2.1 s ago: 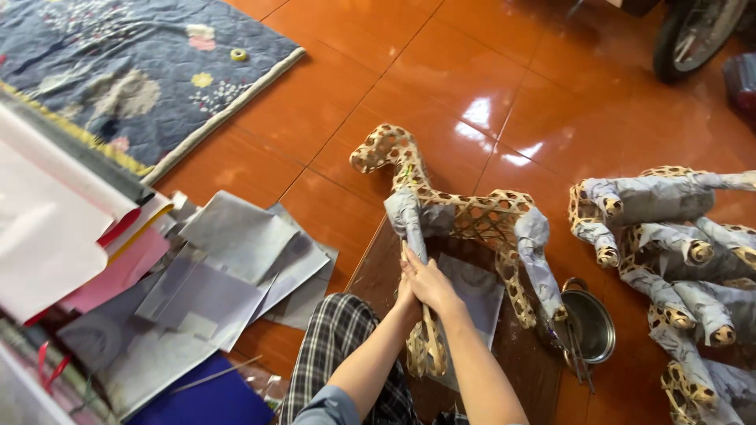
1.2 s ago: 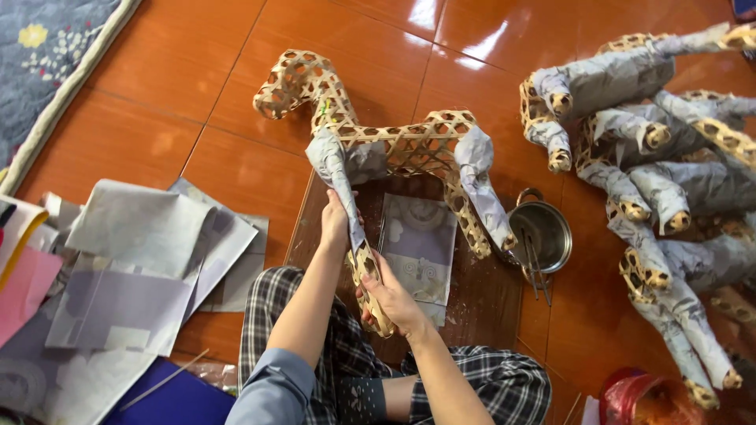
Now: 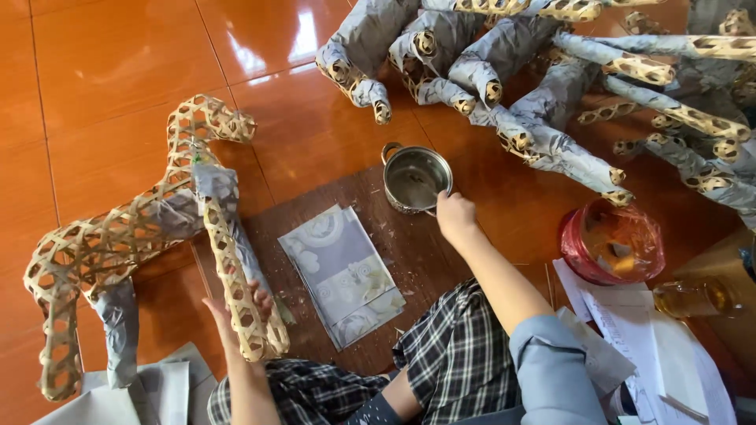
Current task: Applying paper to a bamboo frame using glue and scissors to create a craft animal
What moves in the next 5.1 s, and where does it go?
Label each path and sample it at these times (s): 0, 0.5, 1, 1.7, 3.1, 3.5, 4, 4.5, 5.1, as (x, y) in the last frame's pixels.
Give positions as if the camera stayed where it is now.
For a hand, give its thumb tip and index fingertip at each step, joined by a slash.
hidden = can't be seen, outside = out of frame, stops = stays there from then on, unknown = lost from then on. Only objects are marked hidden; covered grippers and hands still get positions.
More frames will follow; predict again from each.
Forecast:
chopstick glue applicator: (432, 196) (412, 209) (398, 219) (313, 262) (415, 189) (417, 204) (378, 260) (343, 244) (346, 315)
single grey-purple patterned paper sheet: (338, 262) (338, 262) (338, 262) (321, 269) (337, 266) (333, 264) (331, 262) (325, 263) (332, 259)
left hand: (204, 295)/(243, 273) (330, 313)/(312, 315) (319, 318)/(314, 314) (327, 314)/(326, 304) (322, 307)/(322, 301) (328, 301)/(322, 295) (333, 301)/(328, 294) (333, 304)/(330, 294) (331, 298)/(332, 295)
right hand: (445, 200)/(446, 193) (426, 227)/(418, 228) (411, 246)/(402, 243) (344, 291)/(331, 268) (425, 223)/(423, 214) (420, 215)/(419, 217) (400, 296)/(399, 281) (366, 279)/(354, 256) (382, 352)/(365, 329)

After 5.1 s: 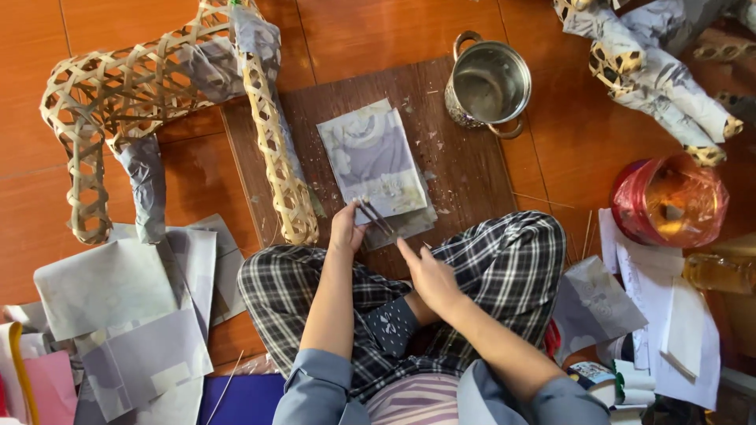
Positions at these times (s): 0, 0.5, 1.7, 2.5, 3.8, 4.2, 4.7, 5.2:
woven bamboo horse frame: (171, 73) (171, 73) (171, 73) (171, 73) (171, 73) (171, 73) (244, 130) (240, 130)
chopstick glue applicator: (380, 222) (408, 185) (357, 133) (495, 120) stops
single grey-purple patterned paper sheet: (371, 162) (372, 164) (365, 162) (359, 159) (328, 166) (329, 166) (329, 163) (344, 165)
left hand: (361, 202)/(361, 200) (351, 205)/(354, 201) (351, 206)/(350, 205) (348, 186)/(356, 187) (285, 175)/(285, 176) (297, 178)/(297, 182) (293, 170)/(274, 157) (346, 129)/(316, 96)
right hand: (413, 265)/(400, 240) (424, 229)/(420, 205) (398, 176)/(392, 158) (380, 190)/(372, 185) (318, 83)/(328, 89) (320, 100)/(330, 100) (313, 127)/(328, 79) (337, 160)/(348, 121)

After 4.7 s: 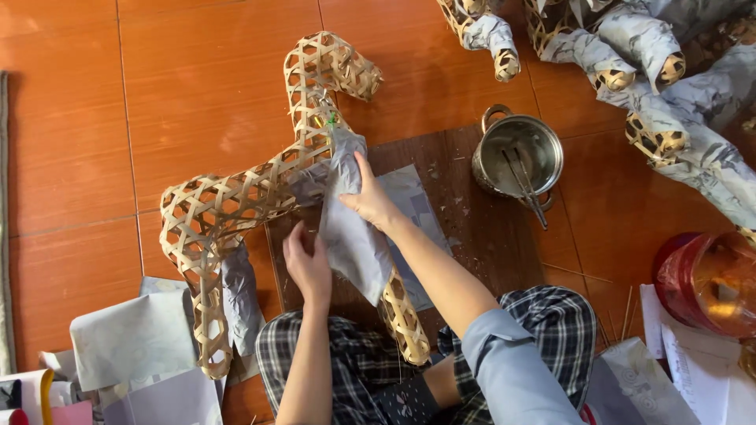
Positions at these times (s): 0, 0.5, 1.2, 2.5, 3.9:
woven bamboo horse frame: (274, 189) (275, 189) (271, 188) (264, 201) (269, 199)
single grey-purple patterned paper sheet: (352, 230) (360, 230) (374, 227) (354, 191) (360, 225)
left hand: (317, 237)/(299, 223) (371, 193)/(343, 162) (370, 186)/(336, 156) (337, 235)/(353, 222) (231, 229)/(240, 211)
right hand: (338, 197)/(356, 150) (360, 230)/(373, 189) (392, 227)/(395, 212) (339, 269)/(343, 248) (402, 324)/(394, 287)

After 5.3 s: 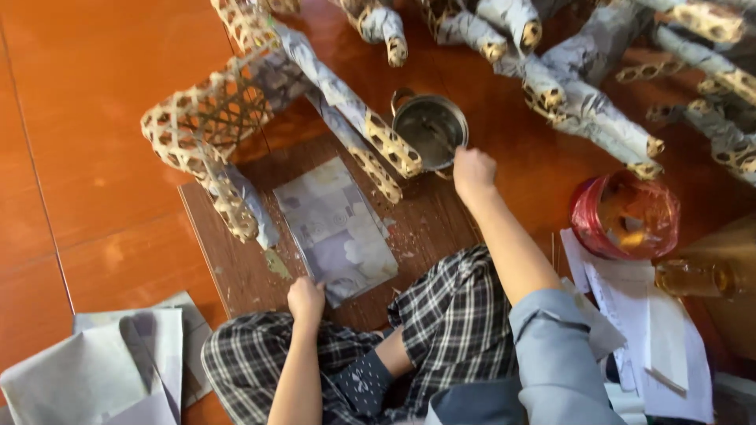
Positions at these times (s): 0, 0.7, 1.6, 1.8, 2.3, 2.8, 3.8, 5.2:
chopstick glue applicator: (444, 139) (443, 159) stops
stack of grey-purple patterned papers: (343, 242) (338, 250) (341, 259) (343, 237) (347, 275) (345, 261) (316, 262) (331, 253)
left hand: (323, 284)/(314, 290) (327, 274)/(323, 270) (323, 289)/(319, 260) (318, 282)/(301, 257) (335, 275)/(311, 246) (328, 267)/(323, 273) (322, 279)/(324, 266) (331, 273)/(329, 276)
right hand: (460, 160)/(462, 157) (368, 247)/(372, 223) (365, 241)/(364, 221) (372, 239)/(371, 225) (368, 259)/(362, 234) (367, 244)/(361, 237) (331, 294)/(336, 284) (335, 288)/(345, 285)

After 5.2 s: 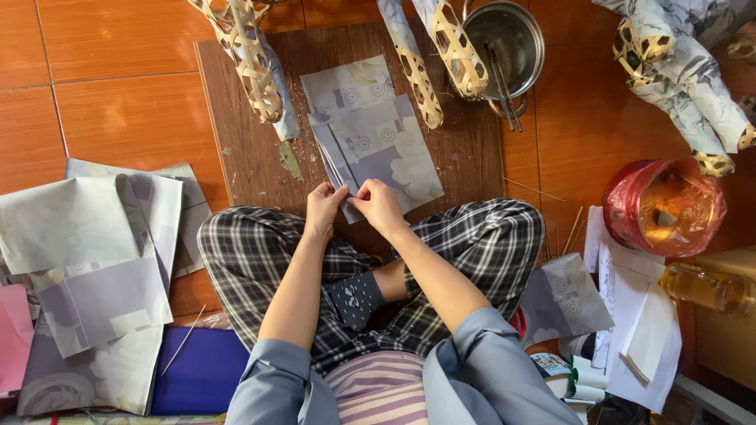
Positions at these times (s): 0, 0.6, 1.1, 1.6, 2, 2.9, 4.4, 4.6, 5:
stack of grey-purple patterned papers: (360, 159) (356, 157) (350, 162) (339, 165) (344, 157) (369, 147) (484, 282) (458, 274) (405, 276)
small batch of grey-purple patterned papers: hidden (403, 163) (406, 164) (392, 169) (397, 172) hidden (576, 311) stops
left hand: (348, 185)/(344, 187) (350, 180)/(352, 187) (347, 187)/(345, 183) (344, 181)/(336, 177) (356, 178)/(343, 177) (345, 222)/(347, 206) (447, 283)/(451, 259) (430, 271)/(427, 264) (395, 274)/(398, 263)
right hand: (349, 200)/(361, 200) (350, 197)/(361, 198) (365, 195)/(367, 187) (357, 202)/(353, 182) (352, 202)/(352, 180) (426, 143)/(438, 126) (522, 312)/(528, 289) (533, 294)/(534, 281) (573, 237)/(583, 235)

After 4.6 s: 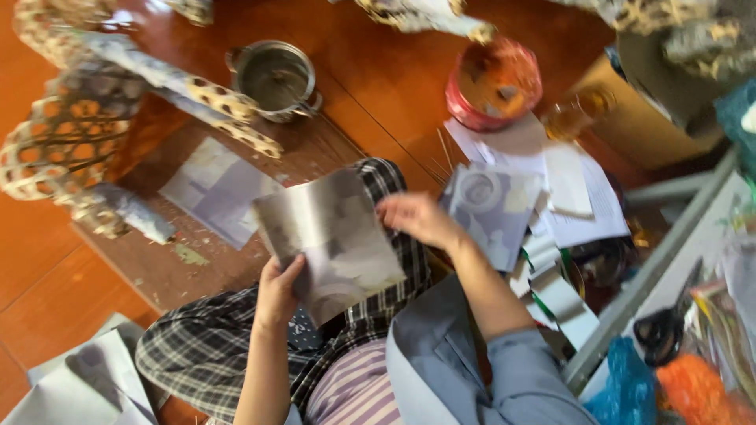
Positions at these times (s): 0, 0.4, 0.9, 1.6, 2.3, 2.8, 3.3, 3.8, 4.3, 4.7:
stack of grey-purple patterned papers: (331, 242) (324, 275) (320, 274) (319, 274) (317, 270) (317, 269) (333, 243) (344, 236) (362, 212) (340, 213)
bunch of thin bamboo sticks: (444, 151) (444, 151) (414, 154) (385, 129) (427, 117) (501, 75) (489, 85) stops
left hand: (304, 254)/(300, 251) (311, 279)/(313, 270) (304, 272)/(303, 264) (302, 272)/(301, 264) (300, 270)/(301, 263) (301, 270)/(301, 263) (313, 250)/(310, 243) (320, 247)/(319, 244) (326, 227)/(330, 226) (321, 225)/(327, 231)
right hand: (391, 215)/(388, 205) (448, 155)/(453, 148) (433, 183)/(434, 175) (397, 139)/(398, 141) (422, 125)/(417, 129) (503, 105)/(515, 78) (417, 184)/(414, 200) (378, 223)/(376, 217) (398, 203)/(400, 186) (393, 205)/(391, 200)

